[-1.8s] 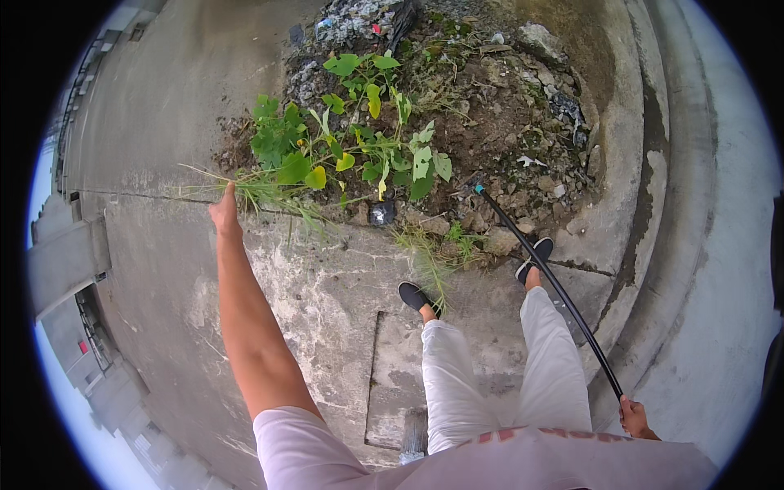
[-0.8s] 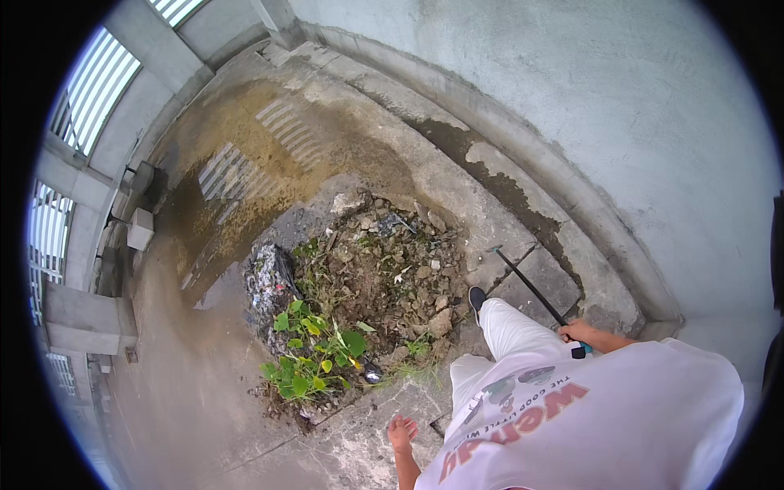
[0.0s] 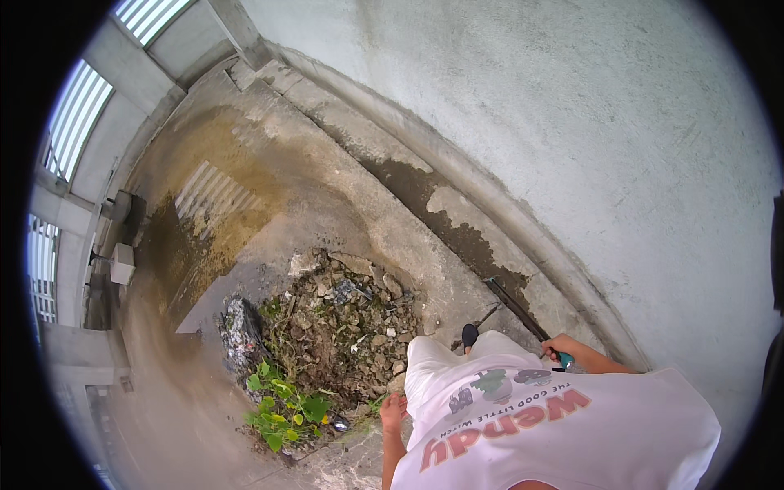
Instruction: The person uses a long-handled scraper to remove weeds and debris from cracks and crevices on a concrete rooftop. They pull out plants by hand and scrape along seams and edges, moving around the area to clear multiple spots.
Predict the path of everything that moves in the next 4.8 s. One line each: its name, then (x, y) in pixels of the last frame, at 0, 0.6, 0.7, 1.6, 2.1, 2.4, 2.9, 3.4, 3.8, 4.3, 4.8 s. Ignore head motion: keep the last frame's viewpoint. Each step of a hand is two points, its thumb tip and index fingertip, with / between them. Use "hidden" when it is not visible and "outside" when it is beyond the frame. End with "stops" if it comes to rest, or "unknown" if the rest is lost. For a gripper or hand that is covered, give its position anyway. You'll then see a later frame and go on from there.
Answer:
long-handled black and teal scraper: (527, 320) (483, 219) (472, 209) (400, 138) (366, 122) (353, 121) (345, 130) (344, 133) (334, 133) (347, 144) (361, 146)
left hand: (399, 400)/(402, 399) (337, 298)/(342, 302) (310, 243)/(314, 248) (376, 103)/(369, 114) (321, 94)/(320, 92) (305, 78)/(305, 76) (304, 81)/(303, 76) (305, 85)/(304, 81) (295, 80)/(295, 76) (312, 99)/(311, 95) (317, 106)/(316, 102)
right hand: (543, 350)/(547, 356) (494, 247)/(497, 254) (482, 230)/(485, 237) (383, 119)/(373, 123) (353, 112)/(347, 113) (351, 114)/(346, 112) (339, 111)/(334, 111) (340, 115)/(334, 116) (330, 109)/(324, 110) (347, 128)/(343, 129) (359, 134)/(354, 134)

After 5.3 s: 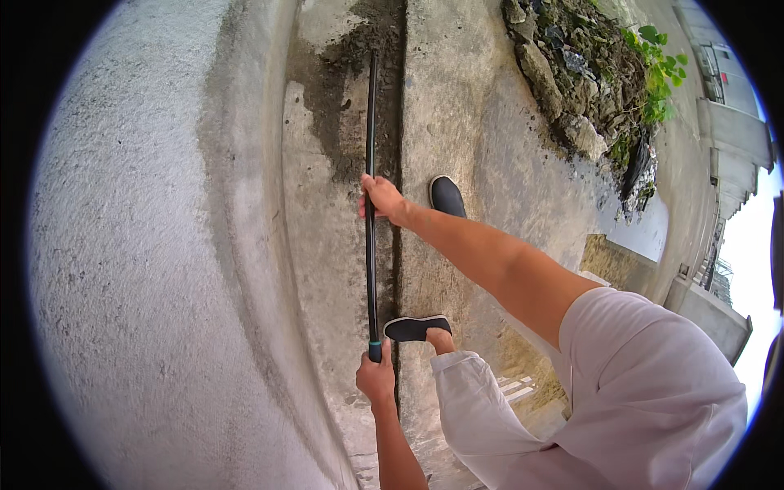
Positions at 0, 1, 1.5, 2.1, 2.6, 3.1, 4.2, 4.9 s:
long-handled black and teal scraper: (370, 202) (384, 317) (386, 275) (396, 287) (516, 175) (516, 39) (560, 10) outside
left hand: (388, 348)/(380, 365) (419, 461)/(418, 472) (405, 423)/(403, 433) (492, 456)/(490, 459) (582, 425)/(579, 409) (558, 461)/(559, 448) (702, 81)/(723, 98) unknown
right hand: (365, 181)/(365, 196) (381, 346)/(389, 356) (376, 291)/(383, 304) (391, 290)/(391, 293) (537, 181)/(511, 173) (532, 34)/(517, 38) (538, 32)/(538, 51) outside

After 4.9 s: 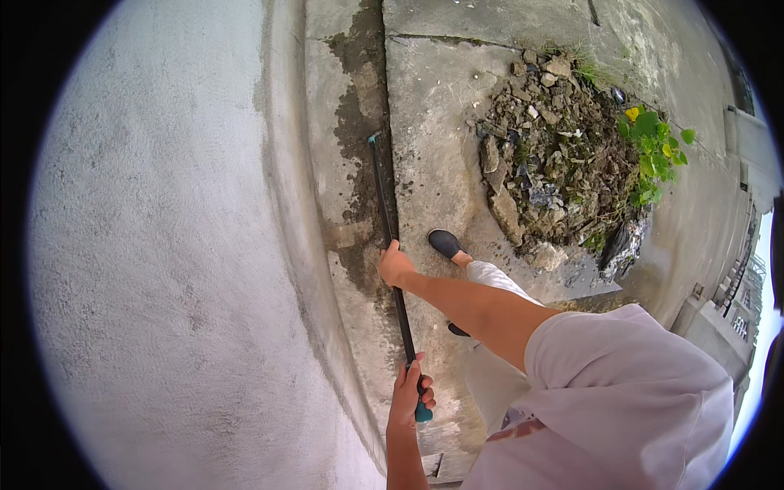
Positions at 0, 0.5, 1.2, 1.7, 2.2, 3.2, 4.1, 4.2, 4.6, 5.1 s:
long-handled black and teal scraper: (394, 269) (367, 236) (358, 193) (348, 91) (379, 233) (382, 245) (379, 308) (393, 329) (360, 179) (373, 314)
left hand: (419, 357)/(425, 351) (387, 353)/(395, 339) (356, 309)/(367, 307) (341, 161)/(366, 175) (378, 374)/(402, 376) (383, 350)/(401, 353) (396, 389)/(411, 402) (397, 413)/(413, 427) (358, 258)/(377, 278) (392, 395)/(410, 410)
right hand: (387, 252)/(400, 235) (357, 209)/(372, 205) (351, 193)/(373, 185) (343, 93)/(363, 85) (363, 247)/(383, 233) (373, 267)/(389, 240) (381, 320)/(392, 299) (381, 343)/(394, 327) (348, 201)/(365, 183) (377, 319)/(390, 302)

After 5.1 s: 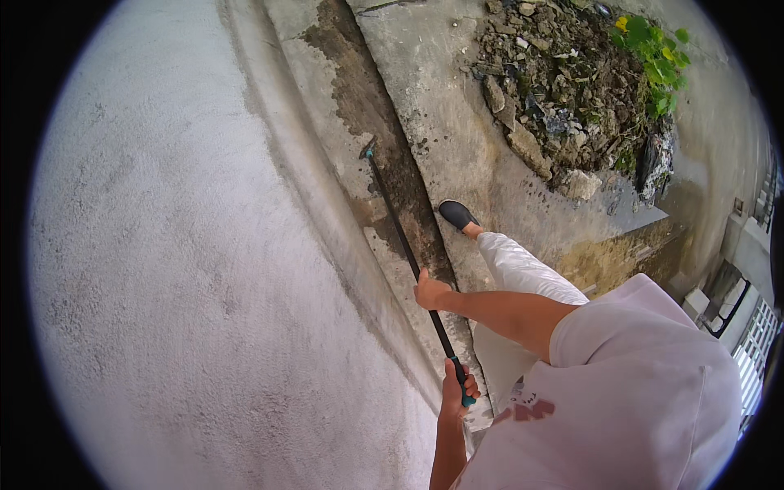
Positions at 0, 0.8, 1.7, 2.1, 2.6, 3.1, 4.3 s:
long-handled black and teal scraper: (416, 272) (451, 295) (476, 322) (483, 292) (477, 305) (496, 321) (492, 376)
left hand: (448, 350)/(469, 364) (465, 370)/(476, 372) (508, 381)/(526, 384) (529, 339)/(550, 345) (526, 339)/(547, 346) (547, 350)/(572, 353) (509, 384)/(514, 380)
right hand: (423, 278)/(433, 258) (442, 297)/(444, 280) (471, 324)/(478, 307) (480, 288)/(484, 275) (480, 300)/(475, 283) (499, 313)/(494, 297) (510, 369)/(510, 363)

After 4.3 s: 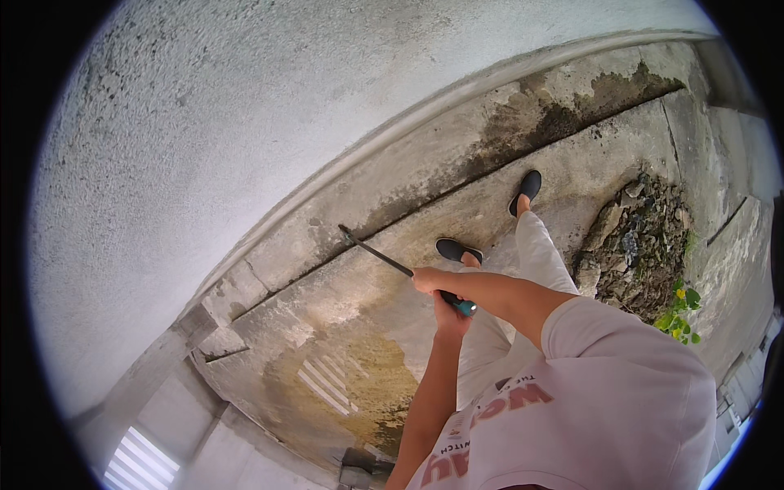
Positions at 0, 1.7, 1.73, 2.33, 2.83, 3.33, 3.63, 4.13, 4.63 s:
long-handled black and teal scraper: (408, 272) (461, 221) (473, 220) (581, 165) (567, 162) (555, 181) (515, 183) (614, 144) (585, 176)
left hand: (432, 294)/(454, 292) (454, 392)/(461, 388) (452, 393)/(460, 390) (487, 363)/(492, 360) (491, 368)/(496, 366) (486, 357)/(490, 355) (493, 379)/(497, 376) (501, 353)/(504, 351) (475, 336)/(477, 336)
right hand: (415, 298)/(415, 295) (513, 216)/(516, 203) (533, 214)/(536, 200) (652, 177)/(651, 170) (631, 175)/(632, 172) (624, 185)/(624, 180) (557, 175)/(554, 167) (674, 155)/(675, 151) (631, 210)/(634, 211)

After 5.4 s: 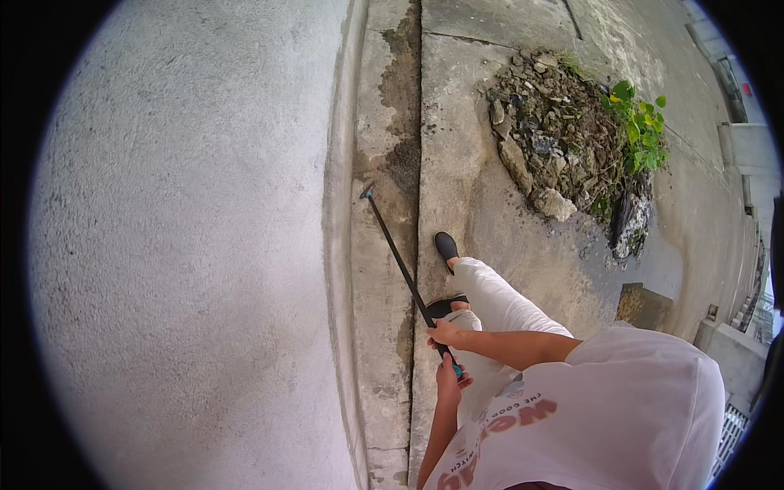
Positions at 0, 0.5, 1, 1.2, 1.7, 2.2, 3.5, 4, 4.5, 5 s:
long-handled black and teal scraper: (409, 281) (395, 252) (375, 229) (365, 244) (356, 252) (369, 250) (364, 234) (476, 181) (364, 226) (375, 198)
left hand: (445, 355)/(456, 361) (391, 328)/(411, 333) (348, 284)/(372, 287) (328, 317)/(350, 319) (315, 358)/(310, 374) (333, 353)/(328, 366) (313, 328)/(310, 341) (399, 272)/(386, 278) (331, 317)/(322, 334) (332, 267)/(319, 279)
right hand: (424, 329)/(429, 335) (382, 272)/(381, 282) (362, 231)/(362, 238) (356, 245)/(354, 251) (349, 251)/(346, 256) (361, 254)/(357, 258) (354, 237)/(350, 243) (477, 170)/(472, 176) (355, 224)/(352, 230) (368, 193)/(367, 196)

